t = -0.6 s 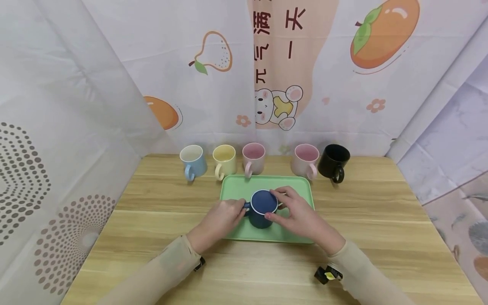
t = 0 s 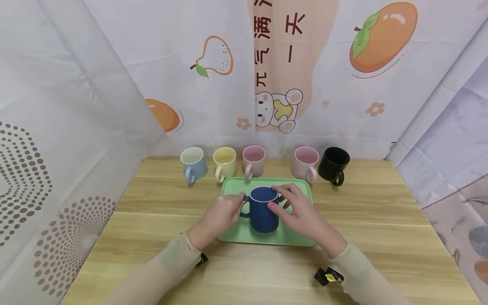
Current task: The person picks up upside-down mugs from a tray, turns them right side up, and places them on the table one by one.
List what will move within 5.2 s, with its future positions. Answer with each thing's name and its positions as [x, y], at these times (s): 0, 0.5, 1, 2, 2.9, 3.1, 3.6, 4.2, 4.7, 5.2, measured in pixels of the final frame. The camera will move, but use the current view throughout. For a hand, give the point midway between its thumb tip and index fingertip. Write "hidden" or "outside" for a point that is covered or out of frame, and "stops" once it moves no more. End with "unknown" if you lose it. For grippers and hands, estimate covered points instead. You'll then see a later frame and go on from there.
dark blue mug: [264, 209] [265, 206] [268, 195] [264, 177] [267, 177] [268, 177] [271, 175] [275, 169] [283, 162] [285, 157]
left hand: [243, 203] [246, 203] [258, 205] [263, 196] [268, 196] [269, 196] [271, 197] [264, 193] [234, 195] [220, 212]
right hand: [269, 199] [274, 188] [277, 185] [266, 200] [266, 205] [266, 204] [269, 201] [272, 194] [281, 182] [283, 175]

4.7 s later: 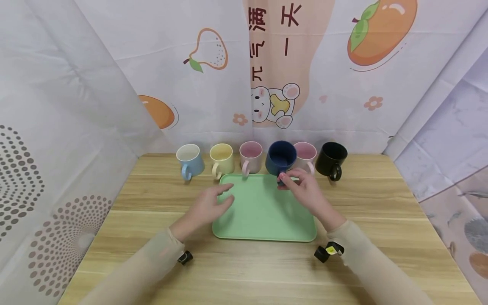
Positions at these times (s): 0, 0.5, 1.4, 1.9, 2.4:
left hand: [231, 192] [217, 210] [219, 219] unknown
right hand: [278, 179] [280, 171] [278, 169] stops

